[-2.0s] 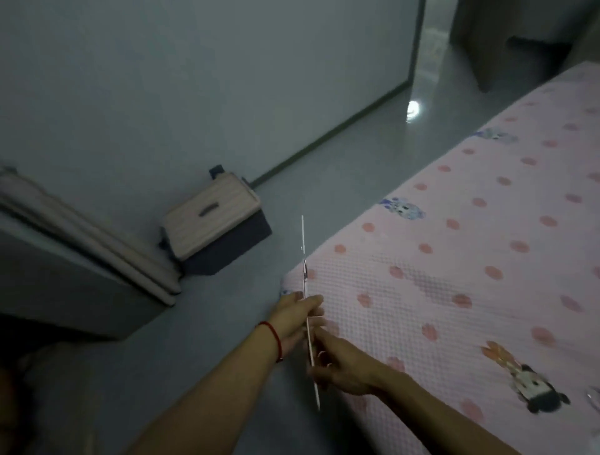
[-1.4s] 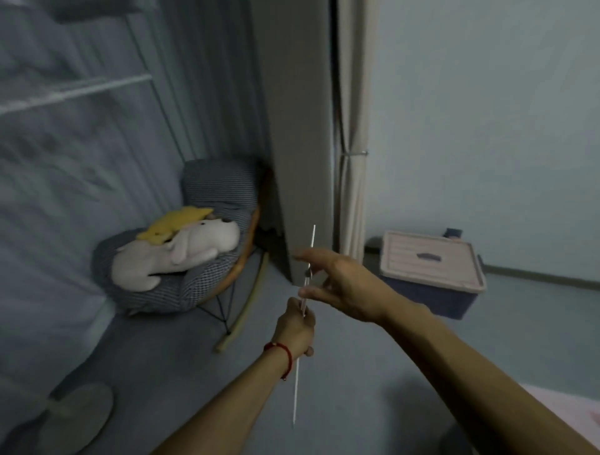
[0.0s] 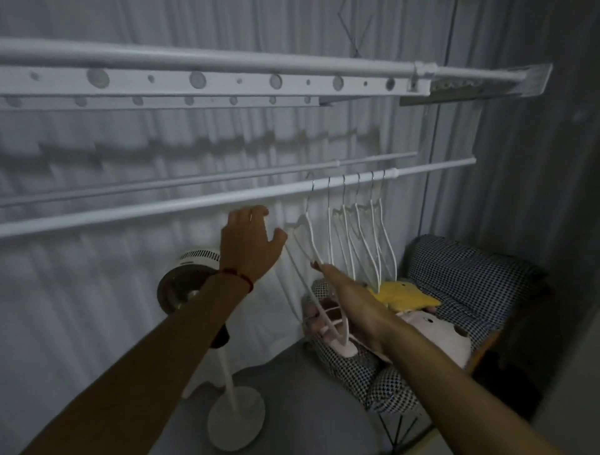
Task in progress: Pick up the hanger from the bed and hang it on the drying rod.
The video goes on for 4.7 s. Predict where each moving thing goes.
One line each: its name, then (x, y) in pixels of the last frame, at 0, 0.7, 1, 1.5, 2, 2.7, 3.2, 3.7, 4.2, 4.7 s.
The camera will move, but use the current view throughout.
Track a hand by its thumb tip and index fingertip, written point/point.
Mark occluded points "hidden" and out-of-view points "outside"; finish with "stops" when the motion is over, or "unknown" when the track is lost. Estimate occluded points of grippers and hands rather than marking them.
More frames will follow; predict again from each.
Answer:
white plastic hanger: (317, 274) (316, 261) (323, 248) stops
left hand: (281, 228)/(267, 216) (277, 205)/(277, 186) (309, 230)/(313, 208) outside unknown
right hand: (324, 264)/(311, 280) (318, 242)/(315, 260) (338, 280)/(331, 303) outside unknown

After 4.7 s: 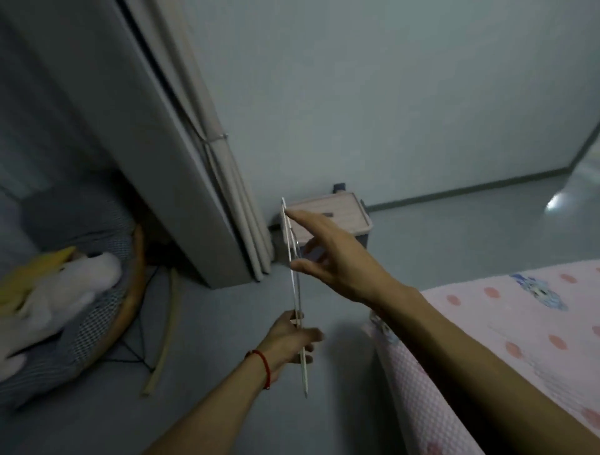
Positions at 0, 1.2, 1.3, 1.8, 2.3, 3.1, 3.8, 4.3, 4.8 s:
white plastic hanger: (297, 296) outside outside outside outside hidden hidden hidden hidden
left hand: (324, 334)/(306, 318) outside outside outside outside (63, 325)/(65, 299) (532, 444)/(535, 431) outside outside
right hand: (290, 262)/(288, 210) outside outside outside outside (84, 340)/(89, 343) outside outside outside

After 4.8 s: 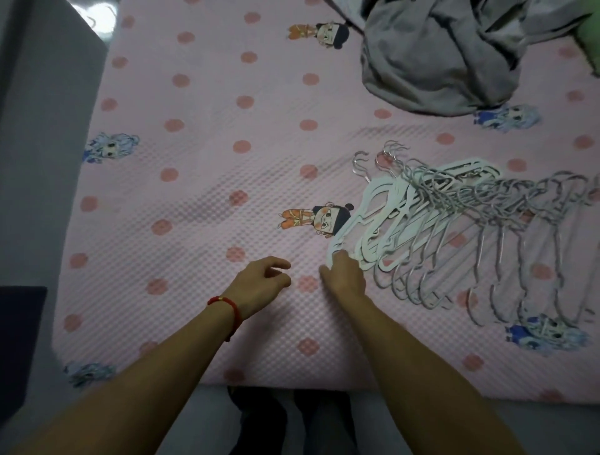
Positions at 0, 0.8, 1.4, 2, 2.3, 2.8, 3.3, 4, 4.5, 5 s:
white plastic hanger: (367, 214) (213, 238) (50, 282) hidden hidden hidden hidden hidden hidden hidden
white plastic hanger: (371, 216) (230, 231) (221, 263) stops
left hand: (288, 276)/(291, 264) (235, 287)/(234, 299) (81, 243)/(140, 254) outside unknown
right hand: (325, 266)/(337, 262) (241, 327)/(259, 316) (149, 324)/(153, 337) unknown

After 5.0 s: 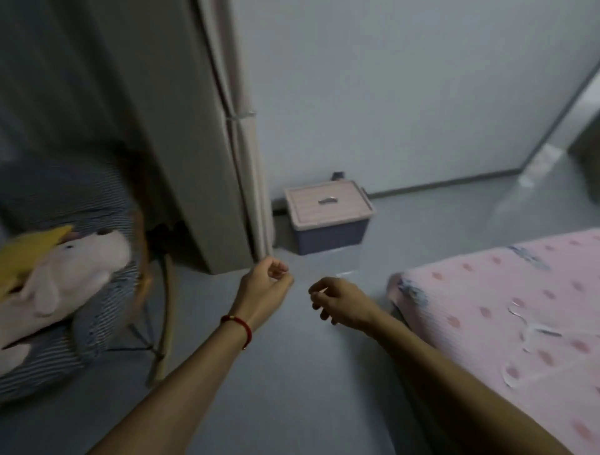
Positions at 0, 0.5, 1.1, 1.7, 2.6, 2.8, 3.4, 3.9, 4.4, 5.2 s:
white plastic hanger: (548, 352) (548, 352) (559, 342) (539, 321) (245, 413) outside hidden hidden hidden hidden
left hand: (290, 274)/(289, 271) (528, 331)/(525, 327) (499, 325)/(502, 324) (528, 306)/(520, 305) (238, 353)/(227, 356) outside unknown
right hand: (314, 293)/(311, 294) (544, 366)/(542, 373) (503, 355)/(557, 374) (534, 358)/(525, 344) (302, 391)/(277, 391) outside outside unknown

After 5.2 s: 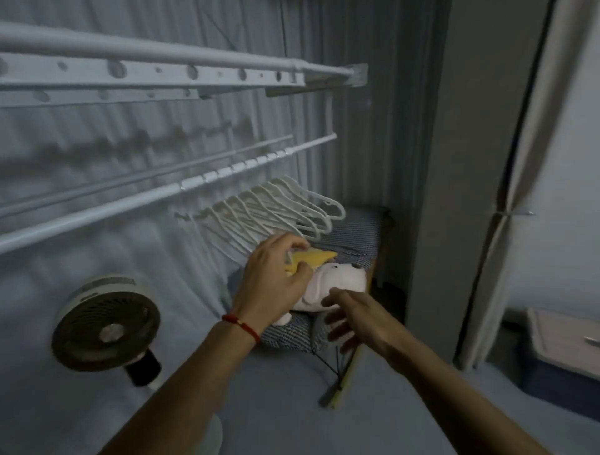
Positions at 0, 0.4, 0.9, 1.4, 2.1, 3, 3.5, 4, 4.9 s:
white plastic hanger: hidden hidden hidden hidden hidden hidden hidden outside (423, 442)
left hand: (301, 265)/(308, 250) outside unknown
right hand: (334, 287)/(324, 303) outside unknown

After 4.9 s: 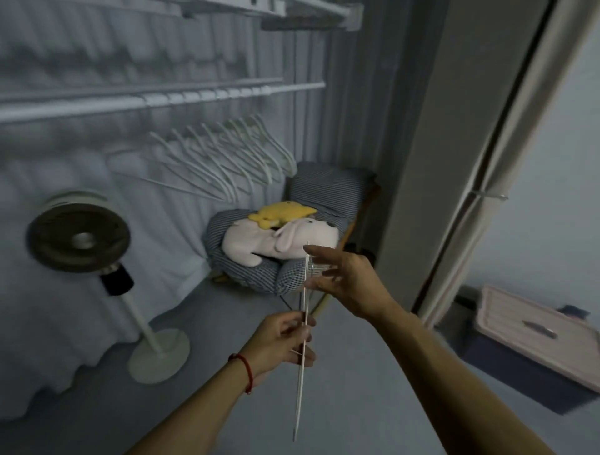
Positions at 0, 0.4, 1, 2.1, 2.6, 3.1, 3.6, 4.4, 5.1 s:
white plastic hanger: (304, 338) (221, 315) (135, 160) (168, 173) hidden hidden hidden hidden hidden
white plastic hanger: outside outside outside outside outside outside outside outside (443, 418)
left hand: (308, 330)/(313, 327) (223, 305)/(223, 303) (155, 149)/(154, 154) (244, 208)/(245, 192) outside outside outside outside (449, 365)/(446, 311)
right hand: (306, 286)/(306, 246) (220, 259)/(219, 232) (173, 159)/(161, 175) (321, 243)/(313, 258) outside outside outside outside outside/(434, 443)

